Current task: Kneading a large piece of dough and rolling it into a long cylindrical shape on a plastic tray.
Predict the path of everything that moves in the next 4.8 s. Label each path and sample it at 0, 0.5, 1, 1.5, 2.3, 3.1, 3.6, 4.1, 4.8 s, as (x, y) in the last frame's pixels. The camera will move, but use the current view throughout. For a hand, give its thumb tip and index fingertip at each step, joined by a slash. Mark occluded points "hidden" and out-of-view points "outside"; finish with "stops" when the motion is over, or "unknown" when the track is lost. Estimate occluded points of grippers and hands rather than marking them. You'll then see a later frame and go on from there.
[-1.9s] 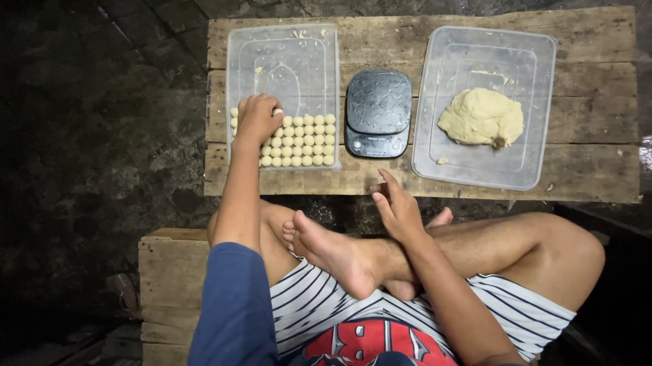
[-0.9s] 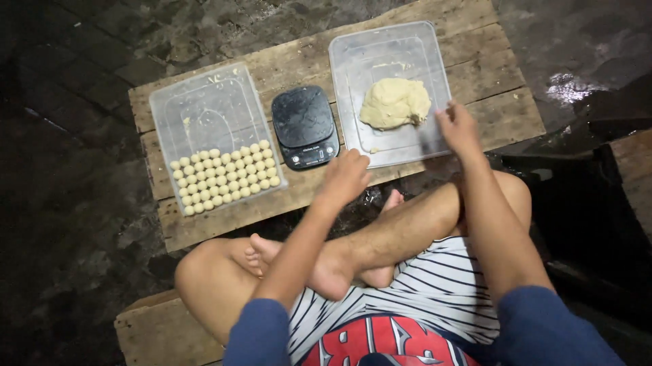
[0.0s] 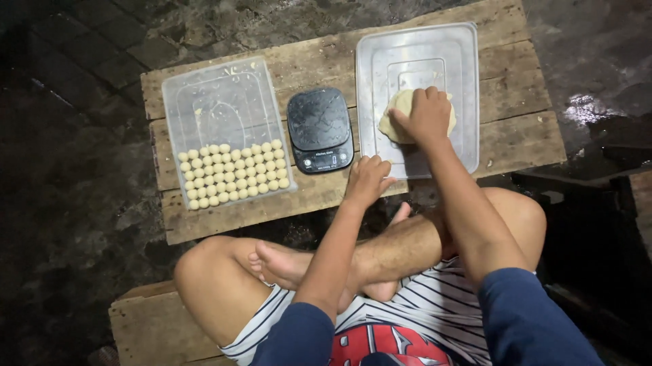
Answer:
large lump of dough: (416, 116) (417, 119) (417, 119) (419, 120) (416, 119) (425, 122) stops
tiny dough scrap: hidden hidden (358, 141) (322, 114) stops
left hand: (395, 181)/(383, 175) (388, 183)/(383, 179) (393, 182)/(382, 185) (402, 188)/(392, 176) (411, 184)/(391, 171) (398, 181)/(391, 174) (407, 188)/(389, 171) (394, 177)/(387, 174) (408, 190)/(387, 172)
right hand: (391, 111)/(417, 99) (390, 167)/(388, 154) (359, 144)/(361, 139) (377, 117)/(381, 100) (384, 125)/(402, 100) (382, 121)/(396, 101) (387, 135)/(386, 128) (375, 128)/(386, 87) (386, 132)/(386, 117)

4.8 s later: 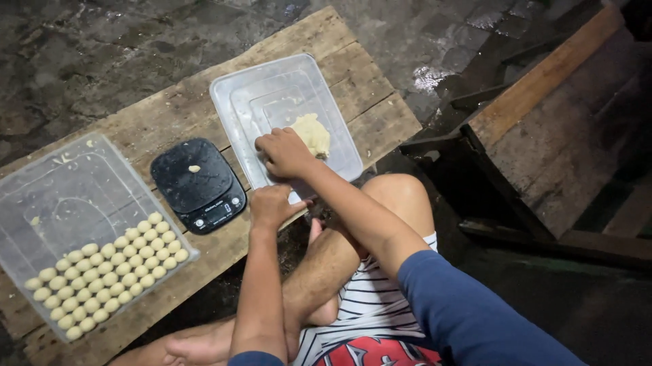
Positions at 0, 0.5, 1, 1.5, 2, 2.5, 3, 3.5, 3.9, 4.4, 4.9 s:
large lump of dough: (302, 139) (301, 140) (299, 145) (300, 145) (299, 143) (304, 140) (303, 141) (308, 138) (307, 137) (296, 129) (290, 130)
clear plastic tray: (286, 129) (286, 130) (286, 132) (286, 131) (288, 131) (287, 131) (288, 132) (287, 132) (287, 131) (272, 131) (277, 129)
left hand: (311, 207)/(285, 198) (292, 201)/(281, 202) (311, 207)/(282, 199) (313, 205)/(283, 201) (308, 204)/(287, 200) (311, 202)/(288, 199) (310, 199)/(290, 201) (315, 202)/(288, 200) (314, 201)/(288, 199) (314, 196)/(291, 204) (312, 198)/(311, 198)
right hand: (267, 162)/(261, 148) (262, 152)/(263, 147) (279, 179)/(278, 176) (284, 190)/(282, 188) (279, 155)/(271, 148) (286, 179)/(286, 174) (275, 171)/(271, 161) (299, 164)/(301, 157) (297, 155)/(329, 121) (291, 137)/(314, 109) (270, 157)/(276, 119)

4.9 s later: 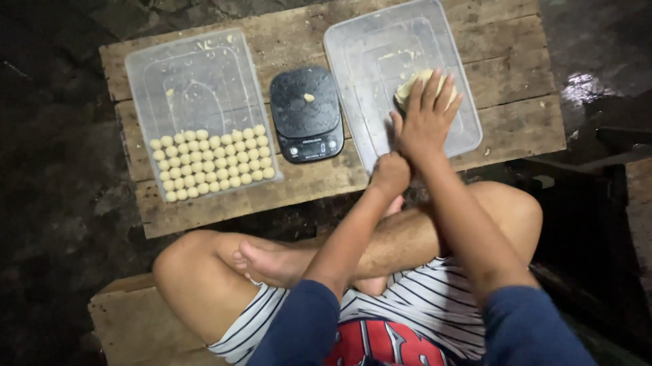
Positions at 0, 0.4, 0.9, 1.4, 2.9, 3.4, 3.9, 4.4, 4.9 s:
large lump of dough: (425, 93) (423, 84) (431, 99) (419, 121) (416, 107) (406, 86) (416, 98) stops
clear plastic tray: (402, 86) (403, 88) (409, 100) (401, 111) (400, 97) (397, 93) (406, 93) stops
left hand: (404, 171)/(402, 170) (426, 170)/(407, 169) (414, 184)/(397, 178) (421, 189)/(415, 190) (413, 178)/(405, 177) (414, 171)/(408, 173) (410, 176)/(406, 171) (422, 177)/(405, 167) (422, 176)/(407, 169)
right hand: (390, 113)/(419, 75) (392, 100)/(409, 76) (400, 100)/(425, 73) (392, 151)/(412, 104) (387, 138)/(409, 99) (377, 109)/(398, 55) (395, 110)/(411, 75) (431, 94)/(461, 87) (446, 103)/(453, 109)

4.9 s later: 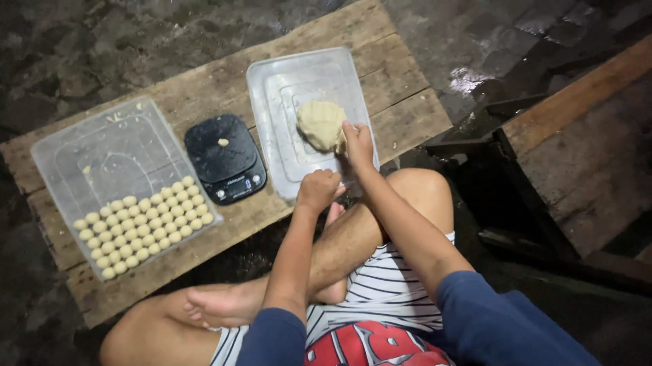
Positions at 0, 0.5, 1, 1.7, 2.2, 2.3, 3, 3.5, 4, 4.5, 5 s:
right hand: (344, 120)/(354, 124) (318, 128)/(341, 117) (350, 130)/(338, 137) (326, 130)/(338, 128) (335, 125)/(329, 109) (330, 129)/(327, 110) (349, 128)/(342, 97) (334, 134)/(336, 113) (346, 135)/(343, 133) (328, 154)/(335, 122) (339, 156)/(335, 140)

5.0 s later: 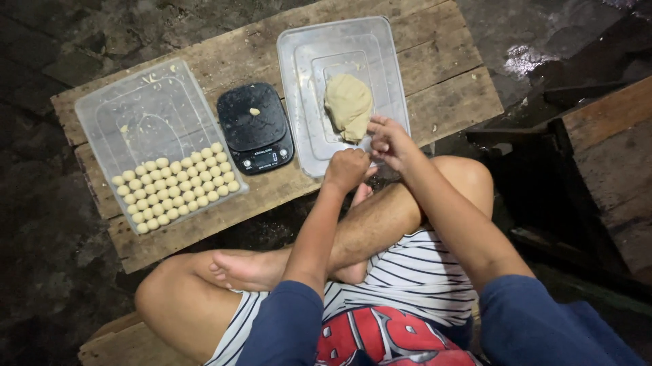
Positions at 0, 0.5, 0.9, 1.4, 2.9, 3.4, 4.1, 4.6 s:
large lump of dough: (348, 106) (354, 108) (353, 107) (349, 105) (347, 88) (343, 79) (356, 79) (367, 78)
left hand: (379, 167)/(363, 164) (377, 175)/(363, 167) (370, 166)/(363, 165) (367, 170)/(362, 170) (381, 171)/(364, 165) (381, 170)/(363, 165) (376, 169)/(370, 163) (364, 163)/(367, 165)
right hand: (374, 135)/(371, 117) (391, 131)/(406, 100) (365, 144)/(375, 112) (367, 136)/(371, 105) (342, 123)/(370, 67) (353, 98)/(344, 55) (322, 101)/(341, 53) (347, 75)/(369, 61)

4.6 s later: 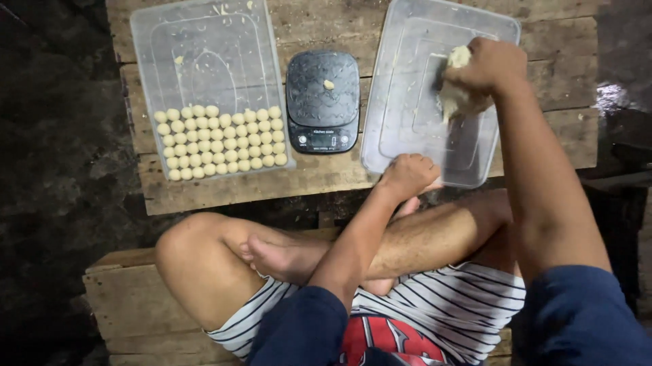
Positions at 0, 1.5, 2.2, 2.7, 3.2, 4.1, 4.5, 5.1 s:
large lump of dough: (466, 81) (440, 139) (441, 135) (436, 140) (430, 139) (427, 146) (422, 158) (459, 129)
left hand: (422, 171)/(425, 175) (432, 186)/(423, 178) (442, 186)/(425, 174) (432, 185)/(421, 179) (435, 186)/(419, 179) (440, 182)/(422, 176) (437, 186)/(418, 177) (433, 184)/(418, 173)
right hand: (446, 71)/(474, 62) (424, 132)/(441, 120) (427, 114)/(443, 105) (434, 128)/(454, 116) (439, 126)/(440, 112) (425, 138)/(436, 127) (413, 171)/(438, 152) (481, 114)/(478, 109)

